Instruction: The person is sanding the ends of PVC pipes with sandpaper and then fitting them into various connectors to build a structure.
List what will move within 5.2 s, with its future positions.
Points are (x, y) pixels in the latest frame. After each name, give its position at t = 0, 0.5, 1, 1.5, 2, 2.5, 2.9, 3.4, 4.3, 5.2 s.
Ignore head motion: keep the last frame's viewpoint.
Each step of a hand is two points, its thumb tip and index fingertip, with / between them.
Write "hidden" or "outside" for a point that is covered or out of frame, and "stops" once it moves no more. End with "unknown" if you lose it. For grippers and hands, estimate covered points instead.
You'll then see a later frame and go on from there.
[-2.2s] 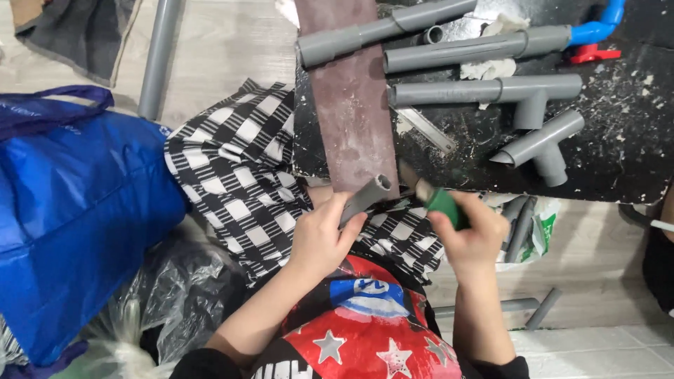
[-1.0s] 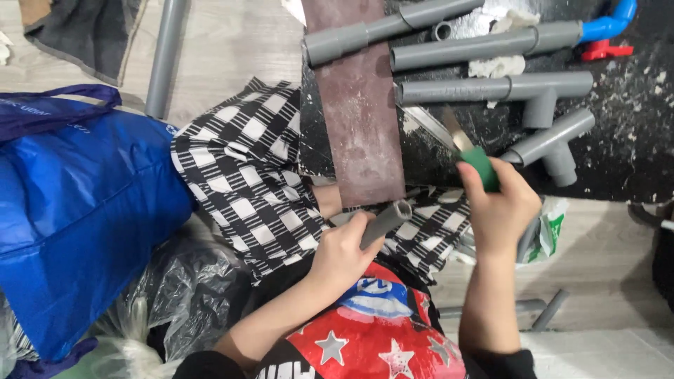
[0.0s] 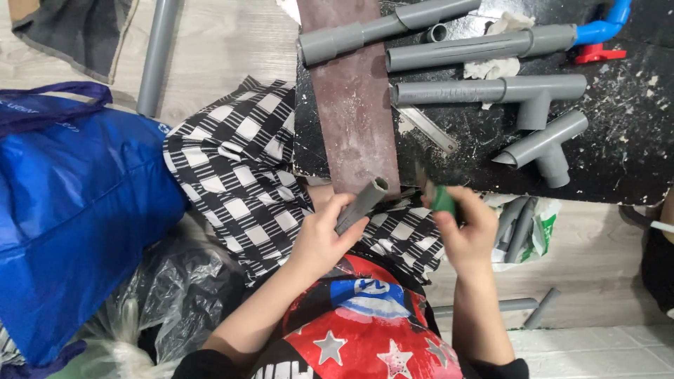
short gray PVC pipe: (360, 205) (370, 202) (362, 212) (360, 196) (373, 207) (361, 192) (355, 207) (367, 243) (370, 256) (378, 271)
green-handled knife: (438, 197) (416, 215) (470, 167) (417, 207) (465, 170) (407, 204) (439, 192) (405, 264) (389, 287) (395, 292)
left hand: (366, 221)/(356, 201) (376, 217)/(366, 206) (366, 226)/(354, 207) (365, 214)/(361, 199) (378, 224)/(369, 205) (367, 209)/(362, 189) (362, 220)/(353, 201) (364, 262)/(365, 231) (381, 271)/(373, 248) (388, 279)/(377, 252)
right hand: (431, 212)/(431, 197) (407, 224)/(417, 198) (455, 177)/(471, 166) (403, 214)/(421, 198) (446, 179)/(463, 168) (391, 210)/(409, 195) (428, 200)/(435, 188) (388, 286)/(410, 218) (373, 305)/(390, 252) (384, 286)/(390, 246)

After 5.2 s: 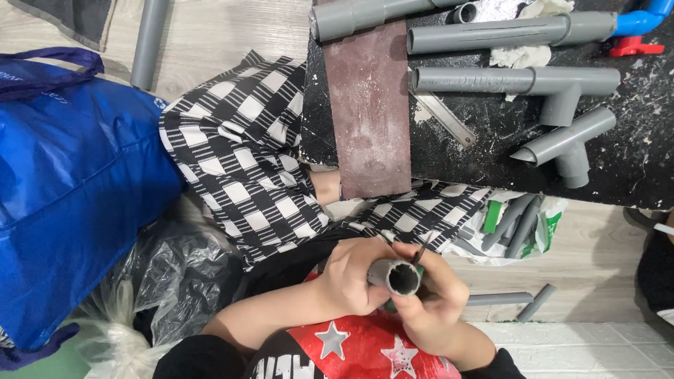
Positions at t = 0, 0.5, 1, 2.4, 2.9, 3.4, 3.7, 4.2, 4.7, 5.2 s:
short gray PVC pipe: (391, 275) (388, 268) (382, 249) (382, 265) (383, 266) (392, 279) (387, 271) (387, 258) (383, 249) (372, 246)
green-handled knife: (405, 295) (406, 302) (397, 282) (405, 298) (415, 293) (424, 306) (424, 299) (470, 280) (476, 294) (482, 208)
left hand: (401, 283)/(390, 255) (395, 287)/(390, 250) (388, 269)/(387, 237) (378, 286)/(392, 258) (376, 283)/(392, 263) (373, 287)/(398, 284) (369, 279)/(388, 281) (383, 272)/(385, 259) (372, 259)/(370, 241) (370, 262)/(364, 240)
right hand: (394, 288)/(402, 247) (387, 318)/(393, 267) (378, 296)/(397, 253) (382, 318)/(389, 265) (400, 321)/(385, 255) (403, 330)/(403, 275) (407, 329)/(401, 268) (424, 295)/(445, 236) (457, 292)/(440, 275) (455, 215)/(453, 194)

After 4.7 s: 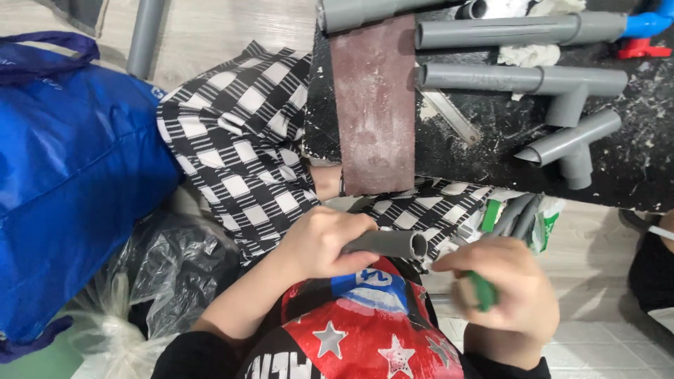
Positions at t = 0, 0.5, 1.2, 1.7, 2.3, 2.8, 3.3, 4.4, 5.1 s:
short gray PVC pipe: (383, 244) (372, 241) (387, 299) (388, 313) (372, 214) (388, 240) (392, 254) (385, 267) (399, 320)
green-handled knife: (477, 290) (483, 203) (446, 321) (457, 333) (462, 214) (433, 254) (439, 272) (508, 165) (471, 188)
left hand: (372, 254)/(371, 235) (371, 257)/(364, 235) (362, 303)/(376, 303) (362, 314)/(370, 312) (355, 221)/(362, 244) (382, 269)/(386, 247) (386, 276)/(385, 249) (380, 293)/(381, 268) (383, 336)/(388, 317)
right hand: (458, 287)/(441, 271) (456, 210)/(455, 188) (430, 359)/(406, 279) (449, 377)/(412, 299) (437, 218)/(463, 202) (433, 265)/(427, 208) (410, 284)/(436, 229) (491, 161)/(520, 136) (458, 192)/(483, 156)

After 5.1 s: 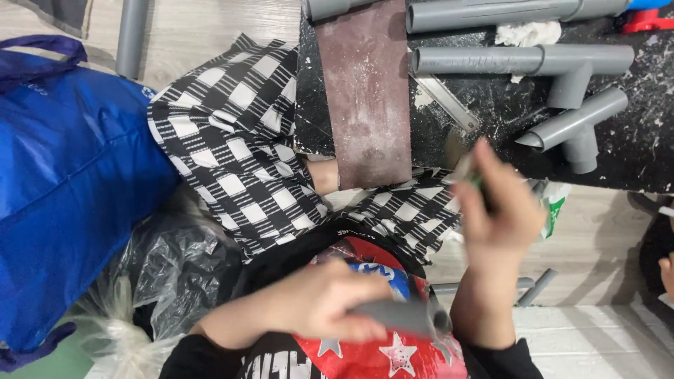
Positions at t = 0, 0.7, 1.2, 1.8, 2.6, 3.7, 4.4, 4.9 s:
short gray PVC pipe: (398, 316) (393, 284) (380, 258) (380, 248) (373, 236) (373, 223) stops
green-handled knife: (470, 179) (467, 203) (436, 270) (441, 257) (495, 224) (431, 238) (434, 238) (455, 229)
left hand: (382, 333)/(386, 313) (380, 307)/(381, 285) (373, 281)/(379, 260) (379, 286)/(379, 262) (365, 258)/(366, 223) (368, 241)/(366, 216) (368, 248)/(366, 216) (365, 251)/(361, 216)
right hand: (457, 184)/(481, 146) (447, 200)/(463, 188) (405, 312)/(423, 245) (407, 245)/(434, 212) (488, 237)/(489, 193) (402, 267)/(417, 213) (399, 259)/(429, 208) (449, 253)/(433, 204)

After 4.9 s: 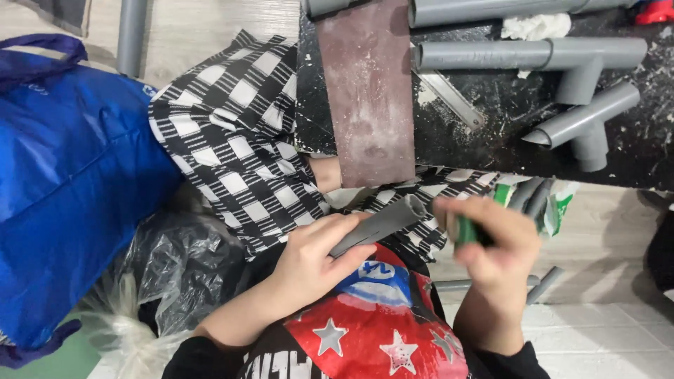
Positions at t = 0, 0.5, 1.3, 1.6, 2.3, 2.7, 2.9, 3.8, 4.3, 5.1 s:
short gray PVC pipe: (376, 226) (388, 233) (384, 236) (385, 257) (374, 244) (376, 230) (378, 236) (381, 259) (382, 262) (372, 180)
green-handled knife: (462, 230) (447, 250) (443, 253) (544, 178) (533, 167) (441, 244) (452, 222) (486, 233) (450, 278) (406, 209)
left hand: (369, 251)/(366, 216) (380, 255)/(378, 221) (380, 256)/(375, 232) (376, 273)/(377, 250) (374, 257)/(367, 236) (378, 248)/(373, 224) (380, 250)/(372, 227) (378, 277)/(376, 247) (374, 280)/(378, 252) (377, 205)/(375, 184)
right hand: (455, 254)/(440, 204) (409, 275)/(442, 219) (404, 278)/(435, 224) (516, 170)/(541, 151) (520, 169)/(532, 152) (410, 269)/(425, 215) (424, 225)/(441, 207) (495, 255)/(462, 210) (431, 323)/(430, 246) (401, 209)/(386, 186)

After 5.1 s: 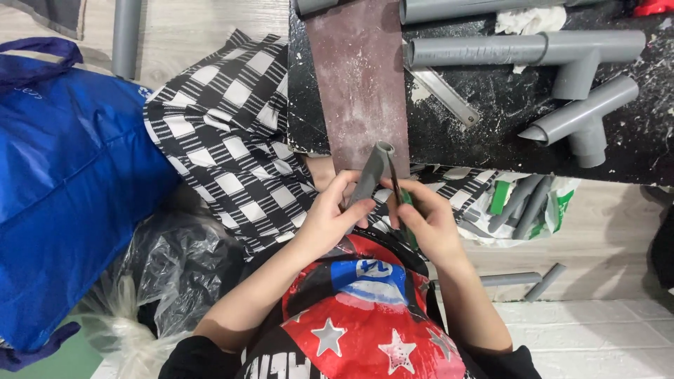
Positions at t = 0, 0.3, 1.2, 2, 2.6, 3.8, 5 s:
short gray PVC pipe: (369, 177) (373, 223) (387, 286) (366, 201) (362, 188) (399, 138) (391, 144)
green-handled knife: (403, 205) (419, 249) (441, 330) (487, 224) (495, 206) hidden (470, 195)
left hand: (375, 202)/(372, 181) (380, 240)/(373, 209) (370, 274)/(377, 251) (357, 208)/(378, 199) (353, 207)/(367, 174) (355, 14)/outside (367, 148)/(365, 60)
right hand: (398, 205)/(384, 183) (399, 281)/(409, 212) (419, 365)/(412, 287) (461, 229)/(475, 215) (492, 198)/(514, 197) (410, 155)/(411, 128) (393, 148)/(407, 137)

